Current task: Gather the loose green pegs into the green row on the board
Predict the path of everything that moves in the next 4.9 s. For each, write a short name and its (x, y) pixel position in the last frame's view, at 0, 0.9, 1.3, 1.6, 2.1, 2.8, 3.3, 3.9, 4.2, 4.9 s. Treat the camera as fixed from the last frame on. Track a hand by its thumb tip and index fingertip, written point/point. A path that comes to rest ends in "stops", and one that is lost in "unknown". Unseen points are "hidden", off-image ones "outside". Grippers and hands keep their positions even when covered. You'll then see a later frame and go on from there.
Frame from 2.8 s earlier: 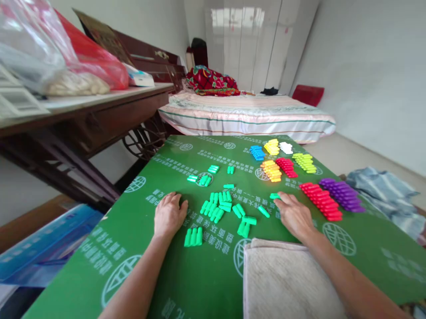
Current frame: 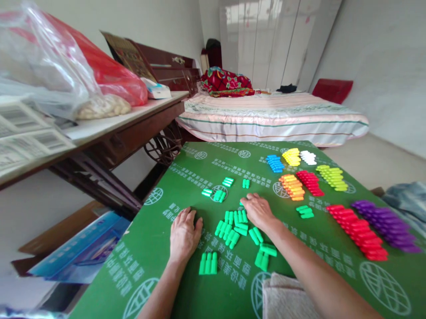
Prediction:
green peg cluster: (244, 202) (313, 222) (310, 217) stops
single green peg: (285, 235) (285, 235) (285, 235) (285, 235) (285, 235) (318, 226) (315, 221) stops
right hand: (251, 205)/(243, 206) (318, 226)/(309, 218) (311, 221)/(312, 212) (312, 220)/(312, 210) (302, 230)/(295, 220) (311, 227)/(316, 225) (308, 222)/(315, 220) (309, 221)/(315, 218) (308, 222)/(315, 218) (246, 233)/(247, 232)

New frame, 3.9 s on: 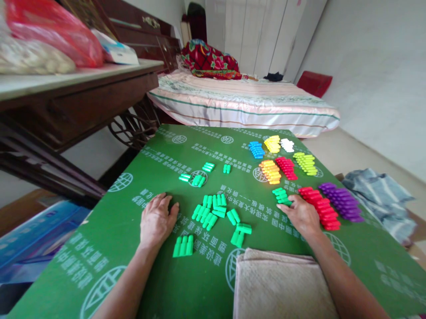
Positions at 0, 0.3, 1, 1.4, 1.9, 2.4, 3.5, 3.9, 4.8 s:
green peg cluster: (219, 211) (219, 211) (220, 211) (273, 213) (294, 220) (290, 210) (288, 207) (288, 208) (288, 210)
green peg cluster: (227, 168) (227, 168) (227, 168) (227, 168) (227, 168) (227, 168) (227, 168) (227, 168) (289, 215)
right hand: (281, 204)/(287, 201) (280, 204)/(286, 201) (223, 218)/(224, 217) (276, 216)/(269, 212) (298, 226)/(294, 214) (288, 214)/(294, 198) (288, 208)/(295, 193) (260, 191)/(259, 185) (283, 219)/(286, 201)

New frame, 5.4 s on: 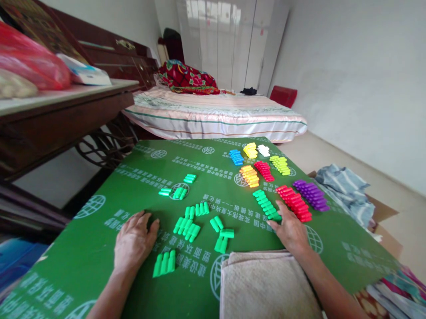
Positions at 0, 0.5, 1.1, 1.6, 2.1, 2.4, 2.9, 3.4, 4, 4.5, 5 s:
green peg cluster: (190, 178) (190, 178) (186, 183) (205, 202) (229, 217) (234, 221) hidden hidden hidden (261, 193) (261, 192)
green peg cluster: (216, 224) (216, 224) (216, 224) (216, 224) (216, 224) (216, 224) (216, 226) (217, 226) (218, 222) (237, 218) (237, 218)
right hand: (272, 220)/(276, 202) (271, 217)/(276, 205) (189, 188)/(187, 182) (208, 204)/(204, 205) (231, 221)/(225, 223) (236, 226)/(229, 222) (222, 228)/(217, 229) (222, 232)/(222, 232) (218, 230)/(221, 225) (261, 197)/(262, 186) (261, 195)/(263, 186)

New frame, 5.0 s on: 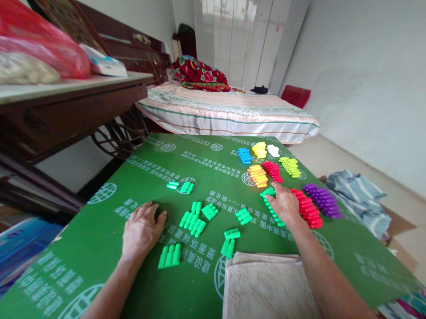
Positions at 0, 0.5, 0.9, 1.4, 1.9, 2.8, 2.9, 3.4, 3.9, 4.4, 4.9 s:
green peg cluster: (173, 185) (173, 185) (173, 185) (173, 185) (173, 185) (202, 200) (228, 204) (260, 228) (260, 227) (272, 201) (272, 200)
right hand: (268, 195)/(271, 186) (268, 195)/(271, 186) (268, 195)/(272, 186) (268, 196)/(273, 186) (221, 198)/(221, 191) (203, 205)/(200, 201) (231, 209)/(225, 204) (266, 236)/(255, 222) (263, 231)/(262, 219) (273, 206)/(280, 183) (272, 204)/(281, 182)

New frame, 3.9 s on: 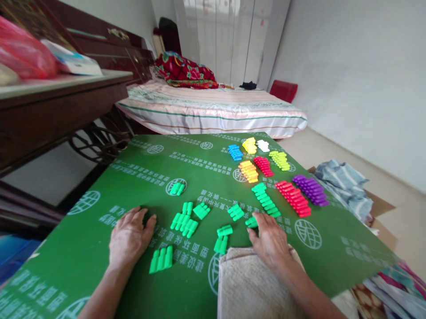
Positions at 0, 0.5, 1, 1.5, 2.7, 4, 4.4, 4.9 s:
green peg cluster: (252, 222) (263, 196) stops
green peg cluster: (177, 189) (177, 189) (177, 189) (177, 189) (177, 189) (212, 202) stops
right hand: (255, 226)/(254, 214) (264, 200)/(270, 178) (263, 199)/(271, 177) (263, 198)/(271, 177) (191, 207)/(189, 204) (219, 205)/(219, 200) (240, 209)/(237, 203) (247, 221)/(244, 207)

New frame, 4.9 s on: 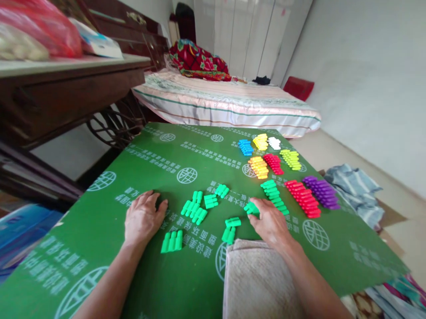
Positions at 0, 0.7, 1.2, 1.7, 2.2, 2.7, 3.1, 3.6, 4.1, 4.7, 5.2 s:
green peg cluster: (252, 208) (259, 217) (257, 217) (255, 217) (268, 207) (278, 199) stops
green peg cluster: (197, 197) (197, 197) (197, 197) (198, 202) (240, 205) (252, 217) (252, 217) (252, 217) (252, 217) (268, 212) (284, 210)
right hand: (254, 214)/(252, 201) (260, 224)/(256, 207) (230, 210)/(225, 204) (201, 205)/(197, 205) (241, 213)/(238, 198) (281, 203)/(285, 191) (278, 202)/(284, 187) (280, 202)/(287, 187) (260, 225)/(255, 216) (269, 220)/(271, 207) (286, 216)/(294, 201)

